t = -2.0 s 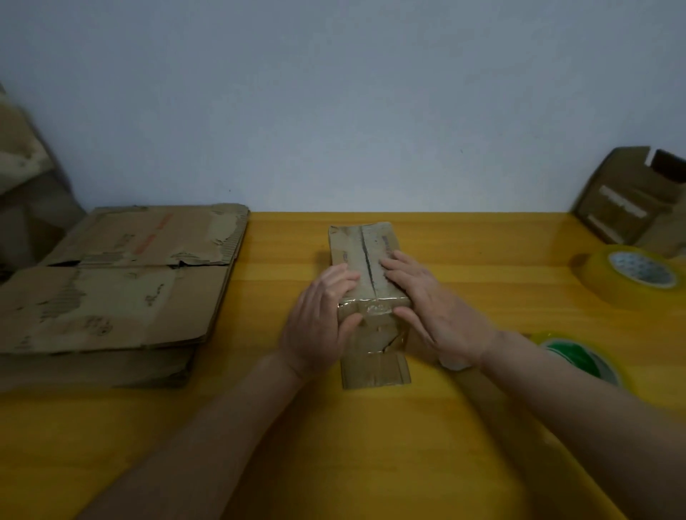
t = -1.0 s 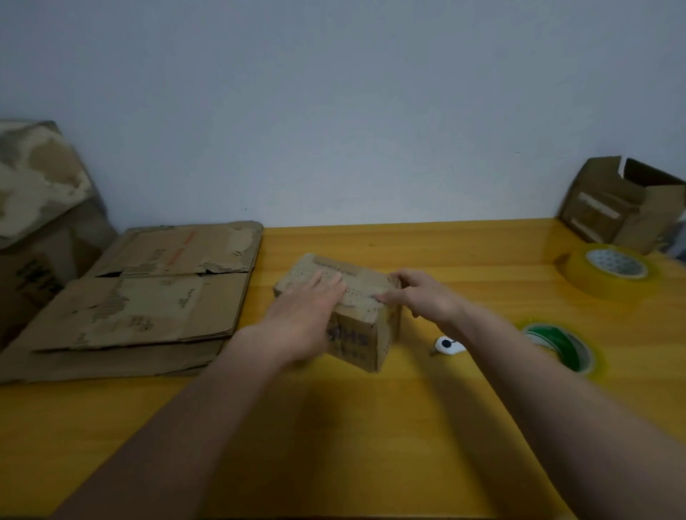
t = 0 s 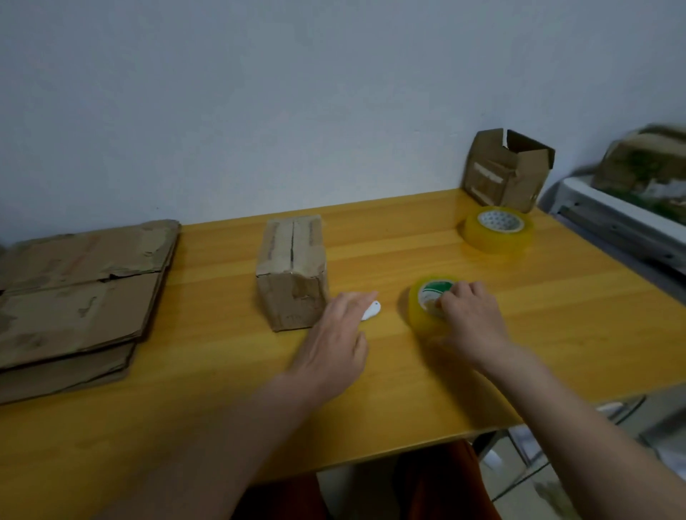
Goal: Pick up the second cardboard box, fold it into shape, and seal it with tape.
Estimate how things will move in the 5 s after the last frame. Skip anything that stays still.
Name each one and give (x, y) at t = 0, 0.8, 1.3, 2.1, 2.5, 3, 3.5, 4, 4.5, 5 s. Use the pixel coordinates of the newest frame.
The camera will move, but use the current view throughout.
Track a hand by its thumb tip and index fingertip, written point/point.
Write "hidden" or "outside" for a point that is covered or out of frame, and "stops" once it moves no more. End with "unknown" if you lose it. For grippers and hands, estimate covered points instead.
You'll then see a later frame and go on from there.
yellow tape roll with green core: (437, 306) (370, 292) (385, 266) (370, 254) (377, 285) (367, 297) (353, 320) (366, 300) (374, 287) (375, 278)
left hand: (363, 328)/(377, 287) (323, 258)/(352, 259) (350, 303)/(356, 300) (333, 301)/(336, 301) (340, 302)/(317, 295) (347, 310)/(348, 287) (309, 268)/(309, 276) (291, 305)/(299, 307) (309, 299)/(313, 310) (260, 281)/(256, 292)
right hand: (428, 328)/(437, 299) (376, 345)/(366, 319) (403, 252)/(380, 239) (347, 266)/(351, 246) (375, 255)/(360, 255) (368, 262)/(348, 267) (323, 301)/(318, 310) (383, 316)/(391, 269) (370, 296)/(388, 271) (407, 287)/(396, 253)

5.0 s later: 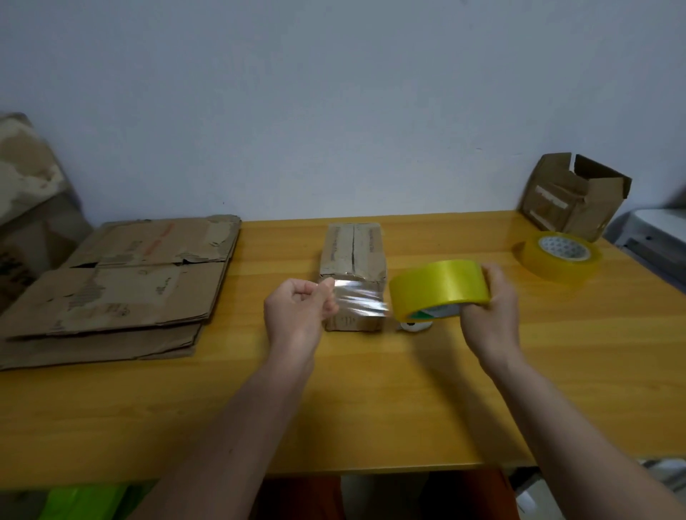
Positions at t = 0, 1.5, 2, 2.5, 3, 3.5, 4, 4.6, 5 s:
small cardboard box with blue lettering: (354, 274) (354, 274) (354, 274) (366, 261) (385, 271) (416, 271) (403, 270) stops
yellow tape roll with green core: (439, 291) (437, 271) (415, 297) (372, 326) (364, 337) (364, 337) (368, 339) (371, 351) (370, 352)
small white oval cutter: (415, 325) (415, 325) (413, 326) (412, 327) (410, 328) (385, 256) (369, 269) (384, 252) (377, 293)
left hand: (329, 281)/(324, 290) (305, 258)/(305, 271) (313, 281)/(299, 266) (367, 280)/(327, 245) (364, 292)/(349, 243) (381, 296)/(383, 243) (378, 309)/(360, 303) (369, 304)/(367, 297) (355, 305)/(367, 296)
right hand: (469, 303)/(462, 268) (473, 270)/(464, 247) (443, 292)/(438, 272) (369, 335)/(379, 301) (413, 335)/(400, 321) (373, 255)/(374, 262) (355, 263)/(367, 271) (367, 254)/(375, 252) (380, 297)/(374, 288)

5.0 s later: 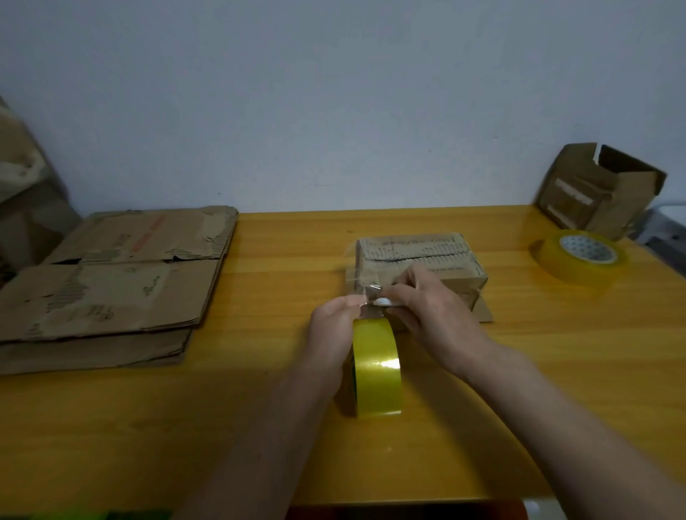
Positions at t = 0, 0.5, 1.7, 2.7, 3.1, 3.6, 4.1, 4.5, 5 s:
small cardboard box with blue lettering: (418, 274) (418, 274) (418, 274) (418, 274) (418, 274) (418, 274) (415, 287) (370, 291) (368, 294)
yellow tape roll with green core: (376, 366) (375, 364) (376, 379) (420, 379) (443, 375) (509, 352) (527, 349) stops
small white oval cutter: (385, 301) (421, 349) hidden hidden hidden (433, 347) stops
left hand: (360, 313)/(374, 304) (369, 313)/(372, 301) (370, 321)/(350, 304) (414, 339)/(422, 317) (425, 325)/(430, 332) (481, 267)/(471, 270) (394, 254)/(387, 245) (340, 274)/(334, 253) (373, 330)/(366, 270)
right hand: (388, 307)/(382, 295) (418, 356)/(420, 344) (370, 315)/(379, 330) (416, 314)/(415, 331) (437, 323)/(441, 287) (484, 375)/(488, 287) (458, 257)/(487, 243) (400, 245)/(376, 250) (376, 325)/(366, 273)

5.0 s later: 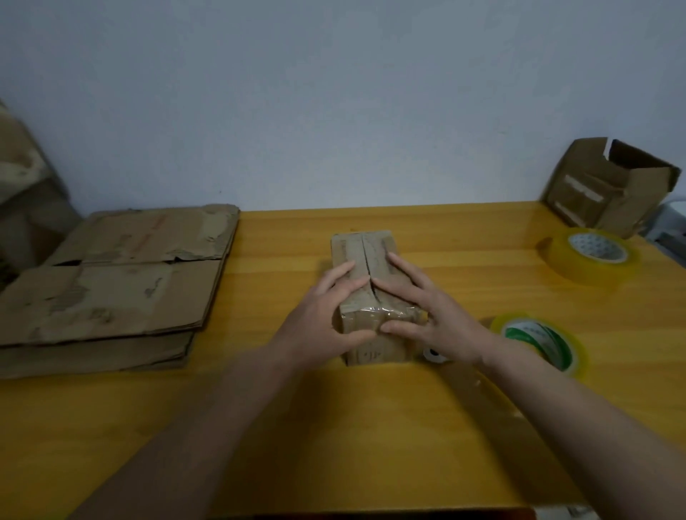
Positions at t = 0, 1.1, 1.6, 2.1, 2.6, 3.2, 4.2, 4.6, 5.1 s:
small cardboard box with blue lettering: (373, 298) (368, 296) (368, 296) (367, 296) (355, 296) (364, 294) (363, 299) (335, 290) (328, 280)
left hand: (378, 334)/(370, 272) (371, 310)/(361, 286) (376, 336)/(360, 286) (374, 335)/(358, 280) (404, 287)/(377, 248) (403, 325)/(407, 284) (337, 289)/(295, 252) (299, 316)/(280, 259) (276, 299)/(269, 273)
right hand: (381, 329)/(371, 276) (422, 255)/(390, 249) (388, 335)/(384, 274) (371, 324)/(369, 272) (392, 322)/(381, 277) (385, 234)/(371, 235) (395, 258)/(384, 247) (400, 277)/(395, 276) (391, 288)/(383, 283)

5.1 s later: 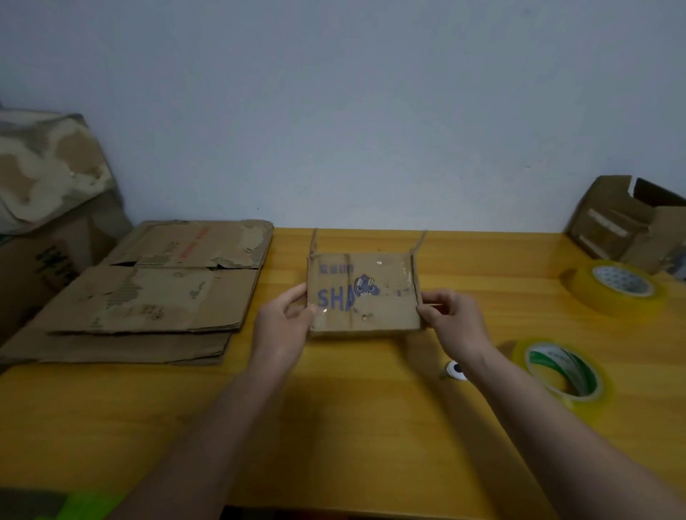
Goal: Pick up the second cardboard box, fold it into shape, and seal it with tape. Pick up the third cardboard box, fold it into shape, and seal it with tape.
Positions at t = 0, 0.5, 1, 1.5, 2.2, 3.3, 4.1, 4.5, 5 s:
small cardboard box with blue lettering: (362, 292) (369, 314) (366, 316) (374, 306) (430, 280) (566, 224) (591, 224) stops
left hand: (314, 306)/(308, 282) (341, 281)/(299, 265) (304, 291)/(305, 280) (333, 310)/(327, 244) (405, 289)/(388, 251) (538, 225)/(530, 213) (430, 285)/(420, 274) (238, 339)/(218, 292) (166, 359)/(164, 323)
right hand: (420, 304)/(412, 298) (440, 285)/(445, 249) (392, 310)/(388, 259) (422, 314)/(413, 308) (459, 273)/(470, 257) (582, 237)/(609, 206) (530, 268)/(511, 258) (324, 327)/(316, 296) (219, 310)/(230, 316)

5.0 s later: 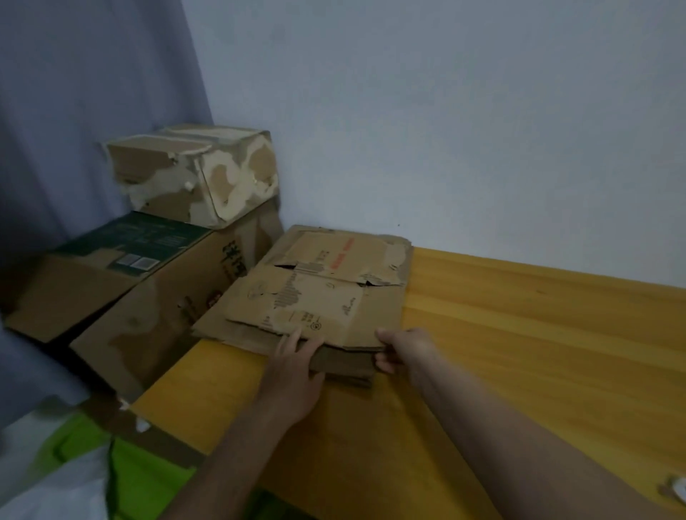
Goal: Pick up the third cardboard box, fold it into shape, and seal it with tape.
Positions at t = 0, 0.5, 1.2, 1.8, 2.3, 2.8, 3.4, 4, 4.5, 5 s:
larger cardboard box with red print: (325, 283) (387, 271) (527, 345) (509, 377) (500, 309) (507, 308) (528, 312) (533, 322) (528, 347) (517, 350)
left hand: (323, 370)/(322, 333) (388, 298)/(400, 256) outside/(608, 334) (587, 292)/(560, 261) (492, 223)/(497, 239) (444, 249)/(442, 252) (483, 286)/(499, 222) (528, 273)/(505, 278) (550, 311)/(496, 327) (529, 325)/(489, 318)
right hand: (375, 332)/(382, 340) (472, 272)/(451, 264) outside/(678, 309) outside/(639, 308) outside/(685, 330) outside outside outside outside (618, 344)/(617, 309)

